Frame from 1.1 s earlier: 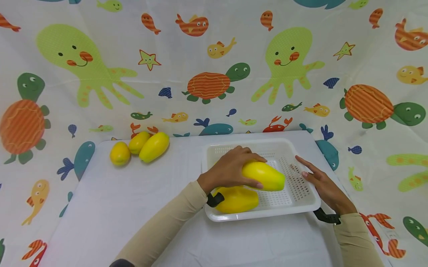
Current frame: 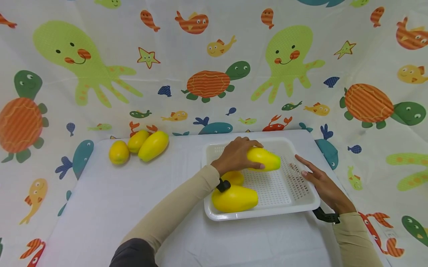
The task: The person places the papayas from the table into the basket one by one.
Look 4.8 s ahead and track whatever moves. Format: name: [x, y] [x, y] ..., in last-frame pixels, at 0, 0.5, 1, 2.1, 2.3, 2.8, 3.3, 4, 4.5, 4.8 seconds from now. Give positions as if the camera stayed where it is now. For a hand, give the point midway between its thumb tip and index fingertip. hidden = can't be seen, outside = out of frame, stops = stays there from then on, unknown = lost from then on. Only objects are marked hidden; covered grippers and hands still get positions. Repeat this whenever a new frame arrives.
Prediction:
left hand: [260, 157] [259, 154] [261, 155] [258, 161] [257, 159] [256, 156] [239, 145] [208, 138] [184, 138] [169, 138]

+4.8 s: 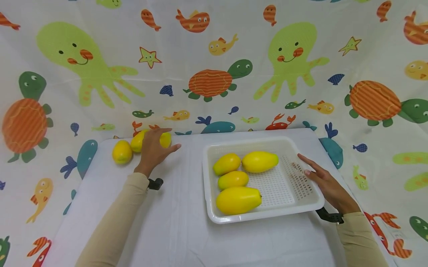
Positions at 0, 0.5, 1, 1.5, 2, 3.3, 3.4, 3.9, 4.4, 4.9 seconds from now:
large oblong yellow papaya: [158, 144] [156, 144] [162, 145] [171, 151] [178, 147] [243, 157] [247, 157] [261, 164] [268, 168] [270, 169]
left hand: [171, 137] [158, 140] [164, 144] [171, 149] [180, 146] [244, 157] [247, 159] [261, 165] [268, 169] [270, 170]

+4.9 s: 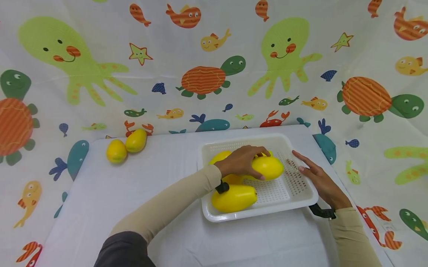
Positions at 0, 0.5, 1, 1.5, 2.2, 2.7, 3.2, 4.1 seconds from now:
large oblong yellow papaya: [264, 167] [267, 167] [262, 178] [263, 178] [267, 183] stops
left hand: [265, 168] [268, 168] [267, 174] [266, 177] [252, 165] [226, 149] [185, 140] [135, 137]

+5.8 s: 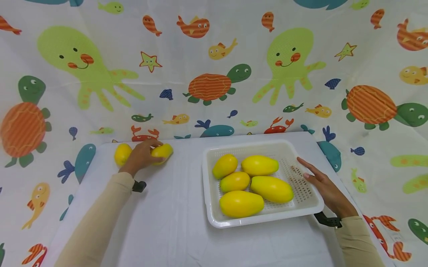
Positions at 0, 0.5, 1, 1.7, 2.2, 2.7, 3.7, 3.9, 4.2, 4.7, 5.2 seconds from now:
medium greenish-yellow papaya: [160, 154] [169, 153] [175, 145] [208, 148] [235, 158] [256, 172] [278, 192] [278, 192] [278, 194] [279, 199] [278, 200]
left hand: [159, 152] [168, 153] [173, 144] [209, 147] [235, 160] [254, 174] [275, 195] [277, 195] [278, 195] [278, 198] [271, 197]

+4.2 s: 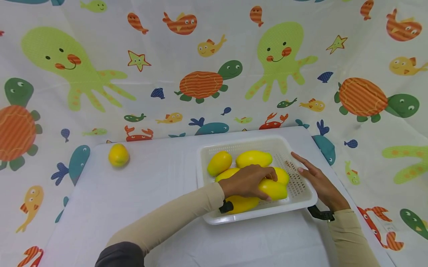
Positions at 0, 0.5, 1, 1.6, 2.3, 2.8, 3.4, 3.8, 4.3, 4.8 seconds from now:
left hand: [271, 191] [271, 194] [264, 193] [263, 194] [242, 167] [211, 150] [164, 137] [141, 142] [120, 145] [119, 152]

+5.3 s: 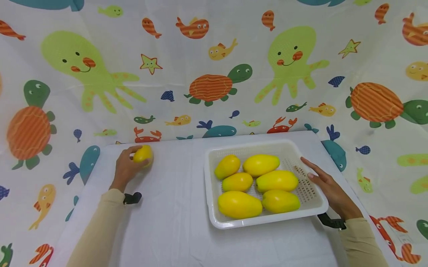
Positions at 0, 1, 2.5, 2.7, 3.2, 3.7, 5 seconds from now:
small rounded yellow papaya: [142, 156] [195, 154] [246, 180] [247, 181] [251, 184] stops
left hand: [139, 153] [193, 154] [248, 182] [249, 184] [244, 181] [219, 173] [204, 179]

